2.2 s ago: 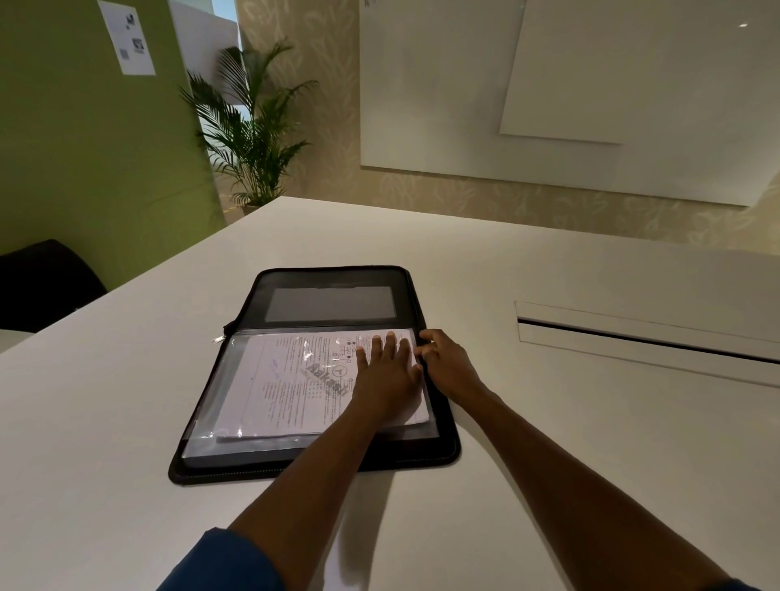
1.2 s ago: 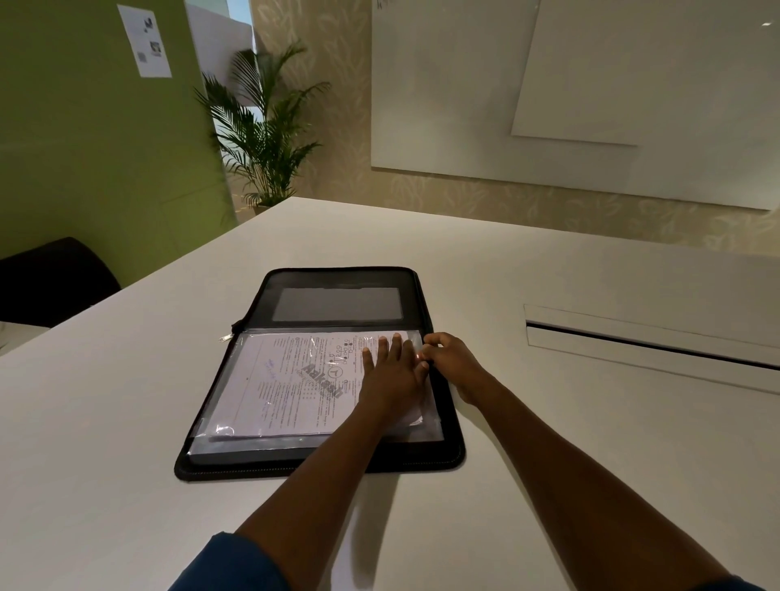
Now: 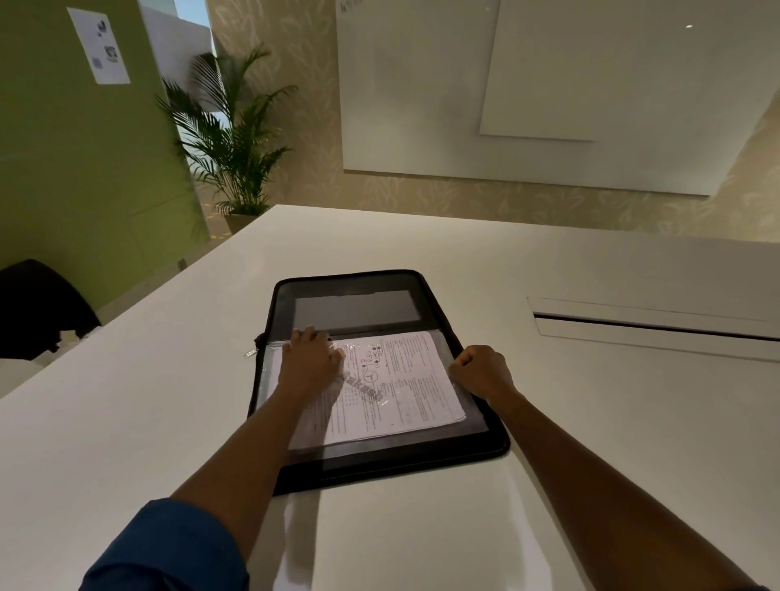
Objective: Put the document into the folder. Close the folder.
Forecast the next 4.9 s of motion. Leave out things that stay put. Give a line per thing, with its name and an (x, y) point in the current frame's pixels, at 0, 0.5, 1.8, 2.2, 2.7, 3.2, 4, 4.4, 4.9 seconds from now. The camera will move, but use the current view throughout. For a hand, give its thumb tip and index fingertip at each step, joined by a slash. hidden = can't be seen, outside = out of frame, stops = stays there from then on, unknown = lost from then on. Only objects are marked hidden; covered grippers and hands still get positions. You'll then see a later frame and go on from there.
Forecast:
maroon and black zip folder: (366, 369) (353, 373) (341, 346) (342, 347) (353, 353) (397, 372) (452, 368) (446, 376) (437, 382)
printed paper document: (363, 388) (356, 391) (356, 390) (370, 388) (387, 387) (397, 385) (479, 442) hidden hidden
left hand: (335, 352)/(323, 347) (286, 324)/(274, 327) (259, 331)/(244, 329) (259, 352)/(243, 354) (273, 377)/(255, 378) (309, 404)/(303, 400) (399, 450)/(399, 433) (406, 458)/(397, 441) (368, 470)/(360, 430)
right hand: (459, 369)/(461, 377) (448, 376)/(454, 377) (436, 382)/(455, 369) (437, 398)/(469, 381) (439, 403)/(465, 374) (456, 378)/(466, 361) (535, 365)/(496, 372) (514, 394)/(510, 392) (488, 450)/(504, 425)

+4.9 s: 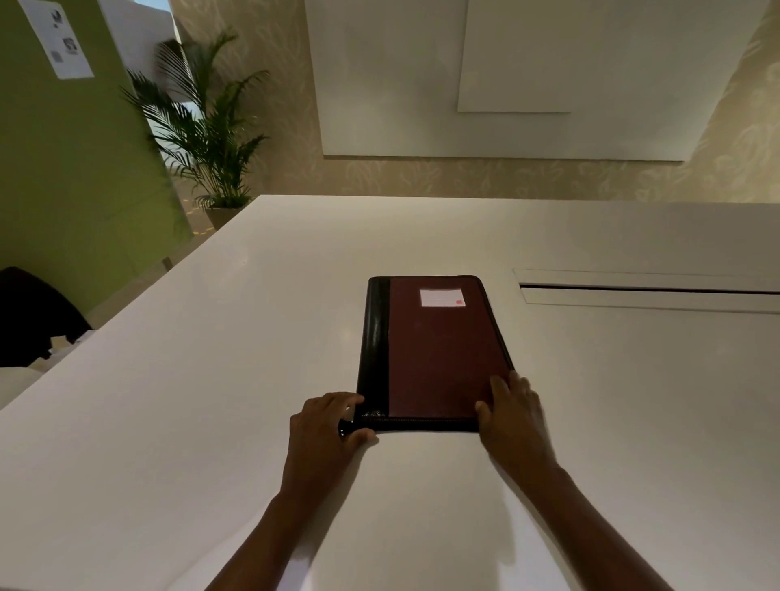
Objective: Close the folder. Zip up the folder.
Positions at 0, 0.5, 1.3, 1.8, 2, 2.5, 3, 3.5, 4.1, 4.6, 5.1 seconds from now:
maroon and black zip folder: (433, 351) (431, 350) (415, 349) (412, 351) (413, 352) (416, 352) (418, 351) (426, 351) (445, 348) stops
left hand: (376, 434)/(365, 399) (357, 428)/(345, 410) (337, 433)/(345, 404) (343, 441)/(348, 416) (339, 442)/(347, 418) (335, 437)/(348, 427) (329, 421)/(342, 412) (329, 417)/(343, 415) (471, 401)/(464, 365) (496, 416)/(501, 377) (492, 410)/(498, 379)
right hand: (483, 408)/(496, 385) (375, 446)/(374, 418) (326, 453)/(340, 443) (339, 444)/(343, 449) (338, 442)/(344, 452) (365, 441)/(356, 447) (399, 436)/(389, 433) (480, 440)/(470, 436) (512, 426)/(521, 431) (524, 418)/(526, 424) (552, 404)/(544, 408)

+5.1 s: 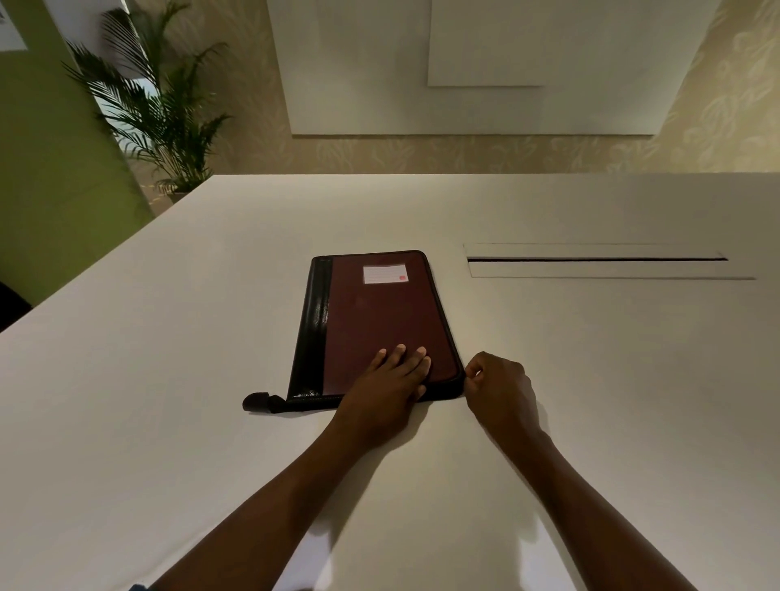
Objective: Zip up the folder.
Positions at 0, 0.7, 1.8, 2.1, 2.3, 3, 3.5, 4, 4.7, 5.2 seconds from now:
maroon and black zip folder: (373, 325) (376, 325) (377, 323) (378, 327) (381, 329) (383, 334) (380, 338) (381, 347) (382, 344) (382, 334)
left hand: (419, 384)/(427, 353) (438, 392)/(432, 370) (438, 341)/(424, 340) (402, 285)/(391, 274) (398, 269)/(379, 255) (394, 266)/(374, 254) (396, 267)/(373, 256) (396, 269)/(376, 252) (395, 269)/(376, 251) (362, 261)/(340, 245)
right hand: (477, 374)/(470, 379) (476, 364)/(469, 370) (453, 318)/(451, 320) (454, 317)/(452, 321) (453, 318)/(451, 321) (452, 314)/(450, 315) (455, 315)/(459, 320) (441, 276)/(442, 280) (417, 254)/(413, 255) (388, 255)/(383, 253)

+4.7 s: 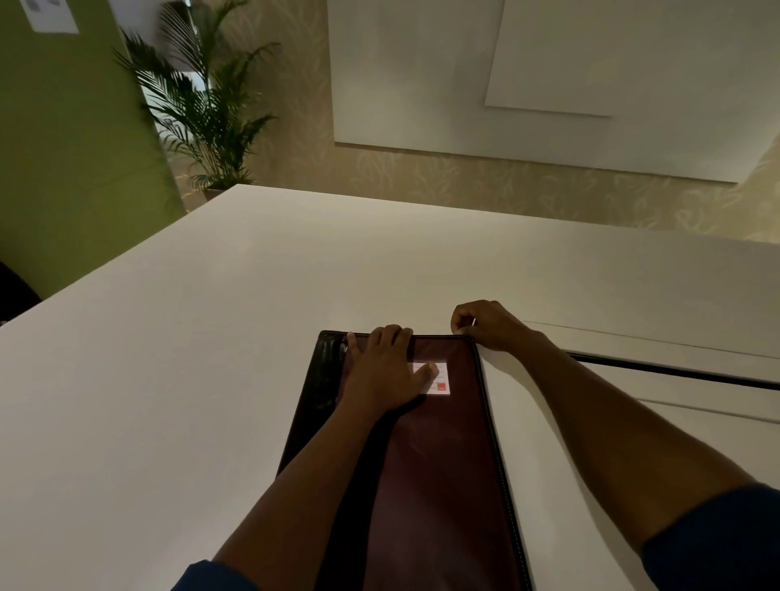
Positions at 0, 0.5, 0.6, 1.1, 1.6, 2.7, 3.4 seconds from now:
maroon and black zip folder: (400, 465) (402, 451) (402, 451) (399, 447) (394, 440) (408, 477) (392, 486)
left hand: (433, 362)/(409, 327) (388, 345)/(363, 312) (353, 347)/(317, 319) (346, 348)/(317, 327) (346, 347)/(323, 326) (378, 376)/(356, 341) (403, 455)/(370, 404)
right hand: (463, 336)/(458, 337) (424, 332)/(418, 330) (423, 331)/(417, 330) (356, 326)/(349, 325) (342, 323)/(332, 322) (417, 366)/(436, 337) (414, 447)/(440, 403)

